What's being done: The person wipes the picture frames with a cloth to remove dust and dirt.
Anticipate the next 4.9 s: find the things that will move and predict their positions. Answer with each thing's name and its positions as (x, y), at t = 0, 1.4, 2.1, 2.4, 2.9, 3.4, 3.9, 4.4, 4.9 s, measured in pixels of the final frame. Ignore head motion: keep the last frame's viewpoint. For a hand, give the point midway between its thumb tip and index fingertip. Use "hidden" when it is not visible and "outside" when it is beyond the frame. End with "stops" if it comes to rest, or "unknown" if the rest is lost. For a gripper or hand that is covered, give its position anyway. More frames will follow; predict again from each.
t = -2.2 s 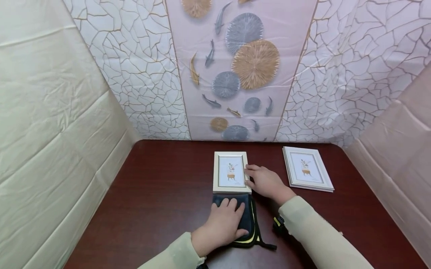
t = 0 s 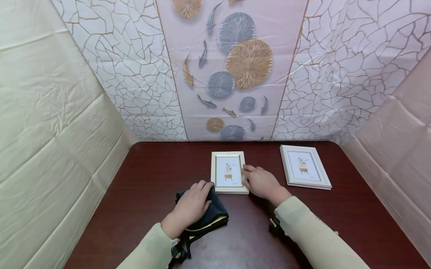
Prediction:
dark blue cloth with yellow lining: (202, 211) (201, 200) (201, 187) (201, 182) (202, 178) (202, 175) (202, 175) (201, 182) (200, 189)
left hand: (218, 192) (220, 183) (220, 172) (220, 168) (220, 163) stops

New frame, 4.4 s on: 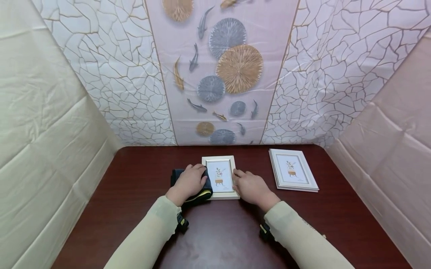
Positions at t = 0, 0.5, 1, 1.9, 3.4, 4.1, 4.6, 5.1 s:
dark blue cloth with yellow lining: (191, 187) (190, 195) (189, 205) (190, 216) (216, 229) (220, 230) (221, 233) (222, 234)

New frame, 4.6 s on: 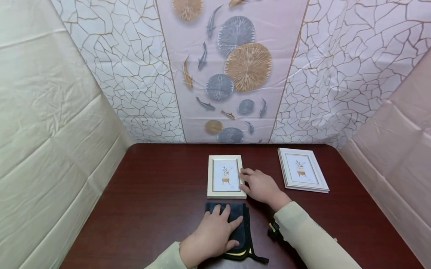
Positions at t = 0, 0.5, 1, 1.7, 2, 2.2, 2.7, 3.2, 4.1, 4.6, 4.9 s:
cream picture frame: (226, 176) (226, 176) (226, 176) (226, 176) (226, 176) (226, 176) (226, 176) (226, 177) (214, 176) (195, 176) (180, 176)
left hand: (247, 229) (246, 229) (244, 225) (232, 224) (228, 213) (220, 201) (215, 185) (217, 183) (203, 183) (184, 182) (170, 183)
right hand: (244, 180) (243, 180) (244, 180) (242, 192) (236, 204) (234, 210) (231, 221) stops

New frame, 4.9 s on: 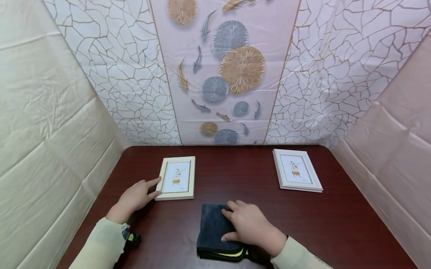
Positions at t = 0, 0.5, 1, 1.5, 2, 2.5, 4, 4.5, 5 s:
cream picture frame: (176, 178) (157, 179) stops
white picture frame: (296, 170) (296, 170) (296, 170) (296, 170) (296, 170) (296, 170) (278, 171) (240, 173) (221, 172)
left hand: (166, 185) (146, 187) (144, 187) (182, 189) (215, 214) (221, 224) stops
right hand: (225, 224) (225, 224) (225, 224) (225, 225) (226, 224) (230, 221) (295, 183) (255, 184) (236, 184)

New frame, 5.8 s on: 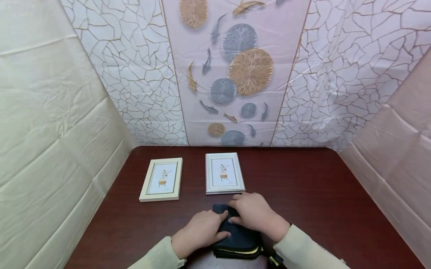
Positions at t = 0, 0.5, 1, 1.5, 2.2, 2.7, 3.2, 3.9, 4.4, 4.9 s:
dark blue cloth with yellow lining: (236, 231) (244, 231) (244, 230) (243, 230) (252, 221) (256, 205) (254, 204) (252, 202) stops
left hand: (234, 223) (240, 216) (214, 185) (216, 183) (216, 183) (216, 182) stops
right hand: (234, 212) (243, 215) (234, 212) (233, 213) (242, 200) (248, 183) (243, 189) (242, 187) (243, 184) (242, 181)

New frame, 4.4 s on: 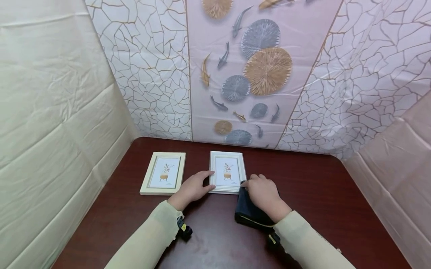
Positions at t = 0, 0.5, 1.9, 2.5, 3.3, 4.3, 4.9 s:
dark blue cloth with yellow lining: (257, 205) (256, 203) (247, 181) (245, 176) (248, 175) (247, 172) (239, 167)
right hand: (248, 186) (247, 182) (243, 163) (242, 158) (242, 157) (239, 156) (228, 156)

